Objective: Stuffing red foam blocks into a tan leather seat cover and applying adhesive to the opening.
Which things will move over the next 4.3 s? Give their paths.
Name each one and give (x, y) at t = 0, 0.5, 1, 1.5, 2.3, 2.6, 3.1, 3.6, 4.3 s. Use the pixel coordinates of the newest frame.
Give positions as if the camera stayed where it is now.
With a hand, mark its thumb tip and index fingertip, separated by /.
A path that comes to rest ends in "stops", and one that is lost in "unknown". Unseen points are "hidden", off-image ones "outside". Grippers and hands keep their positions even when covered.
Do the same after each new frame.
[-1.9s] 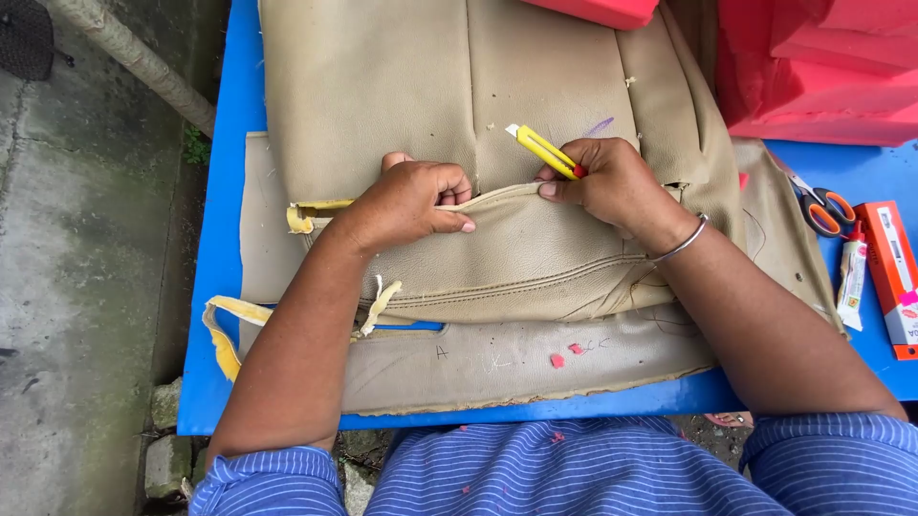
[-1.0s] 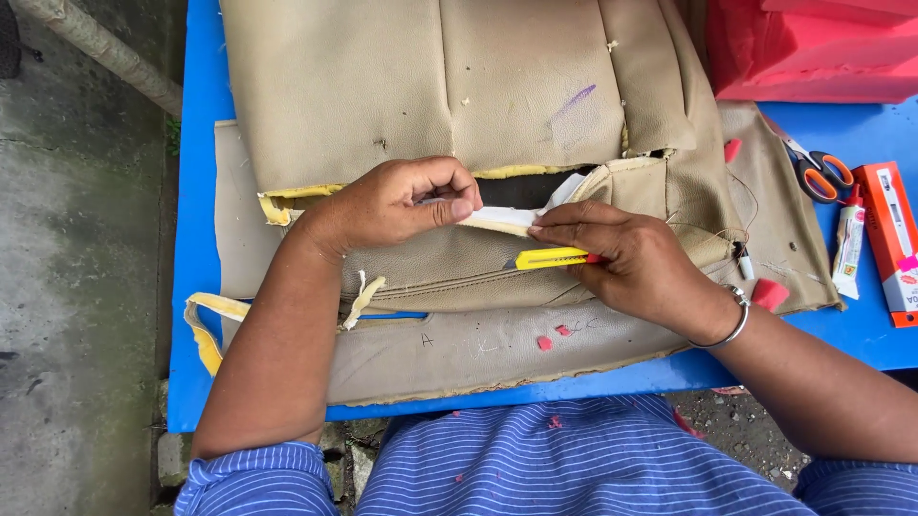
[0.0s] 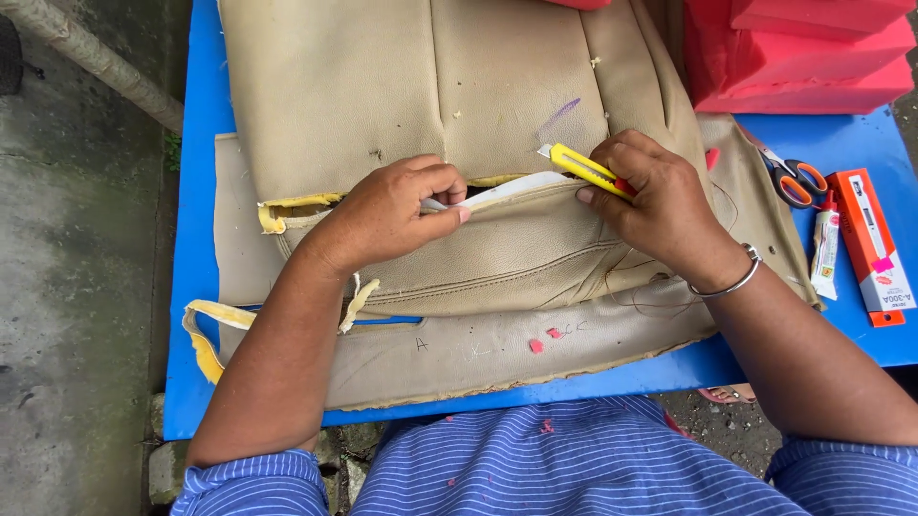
tan leather seat cover: (466, 136) (492, 116) (478, 141) (451, 149) (453, 130) (482, 129) (500, 115) (498, 113) (490, 109)
yellow utility knife: (587, 169) (619, 120) (585, 128) (592, 136) (613, 154) (609, 154) (621, 145) (626, 238) (599, 162)
left hand: (462, 213)/(450, 209) (524, 184)/(534, 164) (444, 216)/(444, 200) (375, 206)/(375, 208) (333, 185)/(335, 189) (451, 190)/(445, 178) (536, 206)/(536, 197) (527, 160)/(520, 176) (542, 128)/(545, 132)
right hand: (581, 192)/(581, 175) (588, 166)/(592, 163) (568, 175)/(562, 164) (585, 168)/(592, 166) (595, 180)/(625, 165) (586, 182)/(596, 173) (601, 175)/(600, 178) (613, 217)/(606, 211) (592, 177)/(591, 160)

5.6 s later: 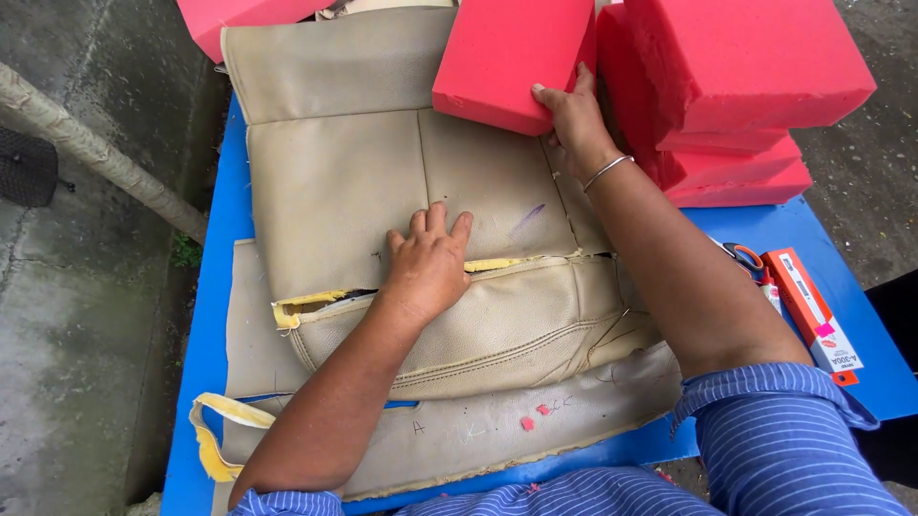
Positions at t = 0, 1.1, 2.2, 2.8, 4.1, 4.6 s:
tan leather seat cover: (448, 208) (438, 191) (438, 191) (435, 190) (440, 188) (446, 218)
red foam block: (514, 57) (566, 303) (782, 18) stops
red foam block: hidden (527, 44) (527, 44) (526, 33) (559, 290) (515, 215)
left hand: (463, 275)/(466, 222) (461, 266)/(467, 220) (470, 265)/(466, 219) (471, 266)/(467, 220) (494, 101)/(520, 79) (486, 85)/(514, 64)
right hand: (537, 87)/(579, 62) (708, 263)/(659, 215) unknown

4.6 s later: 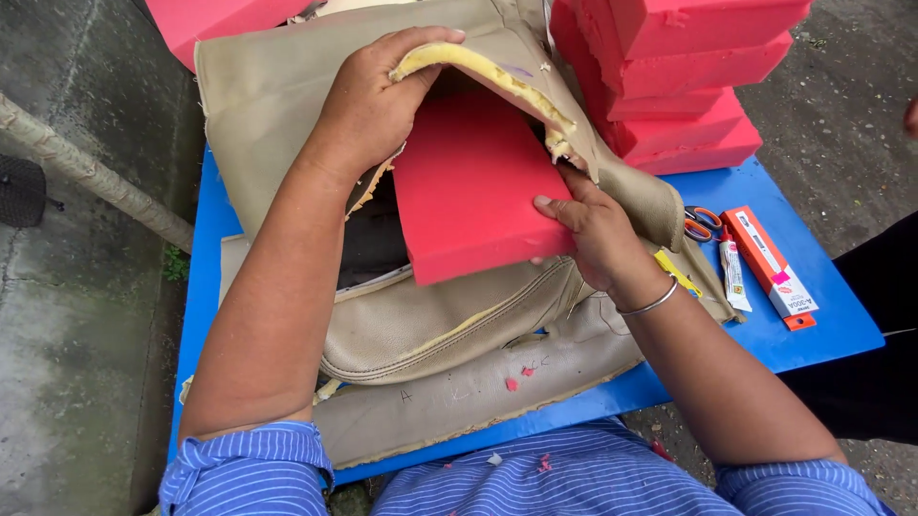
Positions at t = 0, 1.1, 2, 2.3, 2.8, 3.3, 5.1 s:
tan leather seat cover: (402, 172) (435, 185) (459, 179) (452, 183) (452, 189) (444, 186) (422, 170)
red foam block: (480, 186) (507, 231) (496, 231) (499, 236) (516, 240) (504, 245) hidden
left hand: (438, 61)/(461, 41) (471, 224)/(452, 184) (476, 261)/(447, 220) (487, 244)/(466, 235) (488, 269)/(475, 240) (494, 300)/(467, 234) (395, 126)/(380, 87)
right hand: (538, 200)/(533, 166) (557, 293)/(560, 254) (550, 297)/(546, 274) (543, 294)/(543, 266) (549, 282)/(555, 243) (546, 293)/(550, 261) unknown

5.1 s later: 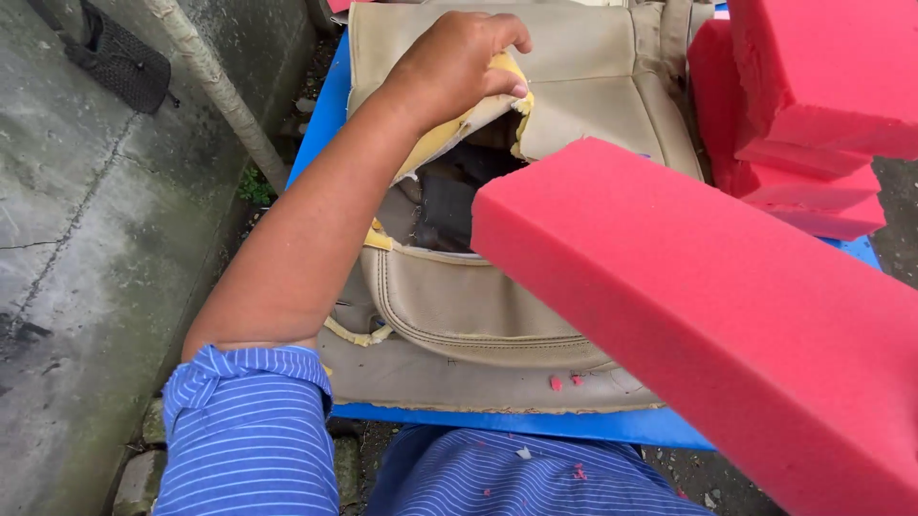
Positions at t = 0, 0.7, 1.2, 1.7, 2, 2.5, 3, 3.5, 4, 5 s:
tan leather seat cover: (531, 143) (544, 141) (540, 143) (525, 157) (529, 162) stops
red foam block: hidden (488, 219) (483, 165) (488, 214) (469, 219) (484, 222) (488, 239) (489, 235) (488, 237) (484, 241)
left hand: (521, 93)/(520, 52) (535, 47)/(550, 22) (535, 76)/(546, 50) (509, 155)/(516, 141) (505, 242)/(523, 204) (518, 231)/(533, 212) (526, 263)/(538, 227) (578, 254)/(574, 212) (578, 251)/(573, 219) (576, 250)/(580, 227)

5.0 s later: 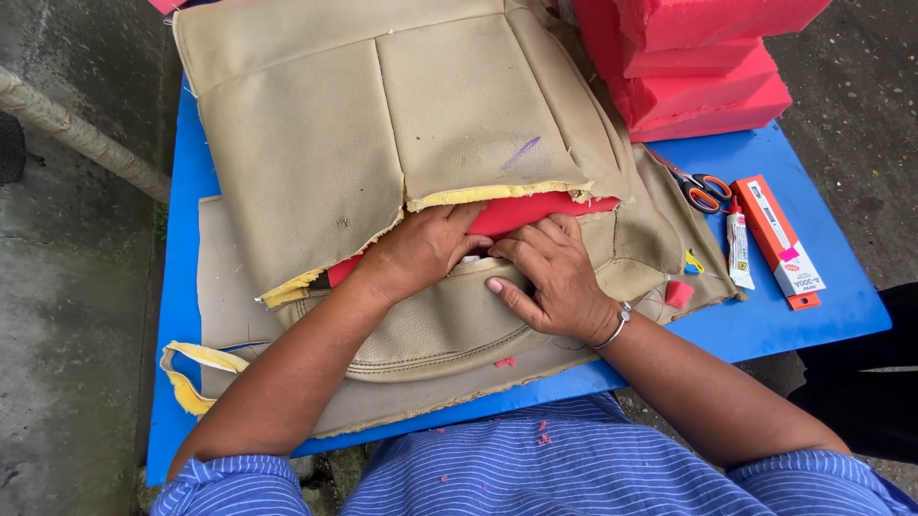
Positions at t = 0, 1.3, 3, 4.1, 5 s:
red foam block: (387, 247) (402, 242) (329, 243) stops
red foam block: (534, 212) (535, 215) (489, 239) stops
red foam block: (724, 20) (724, 20) outside (443, 28) (443, 28)
red foam block: (691, 62) (691, 62) (691, 62) (583, 298) (262, 253)
left hand: (486, 229)/(487, 203) (416, 275)/(414, 229) (227, 217)/(271, 172) (222, 211)/(264, 176) (193, 204)/(237, 167)
right hand: (489, 284)/(495, 258) (446, 274)/(444, 240) outside (684, 318)/(652, 214) (311, 326)/(273, 256)

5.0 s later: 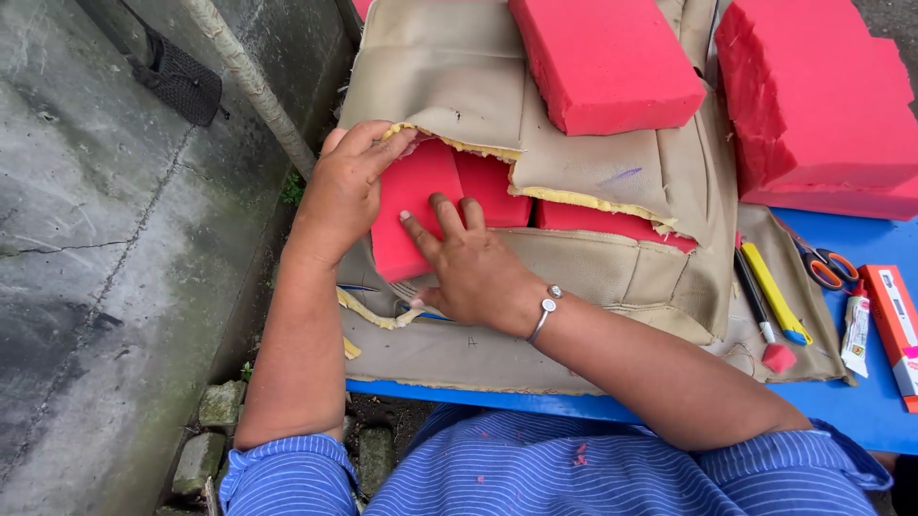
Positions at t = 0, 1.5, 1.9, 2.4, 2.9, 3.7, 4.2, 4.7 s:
red foam block: (416, 208) (413, 223) (402, 205) (405, 220) (407, 219) (404, 231) (385, 220) (392, 229)
left hand: (376, 158)/(418, 137) (423, 252)/(434, 198) (389, 220)/(401, 178) (410, 232)/(410, 202) (401, 226)/(388, 191) (367, 194)/(370, 193) (344, 194)/(376, 184) (343, 202)/(361, 196)
right hand: (424, 284)/(412, 218) (475, 222)/(468, 204) (486, 203)/(496, 208) (491, 217)/(503, 226) (493, 229)/(505, 231) (427, 259)/(399, 235) (404, 225)/(388, 197) (399, 259)/(376, 221)

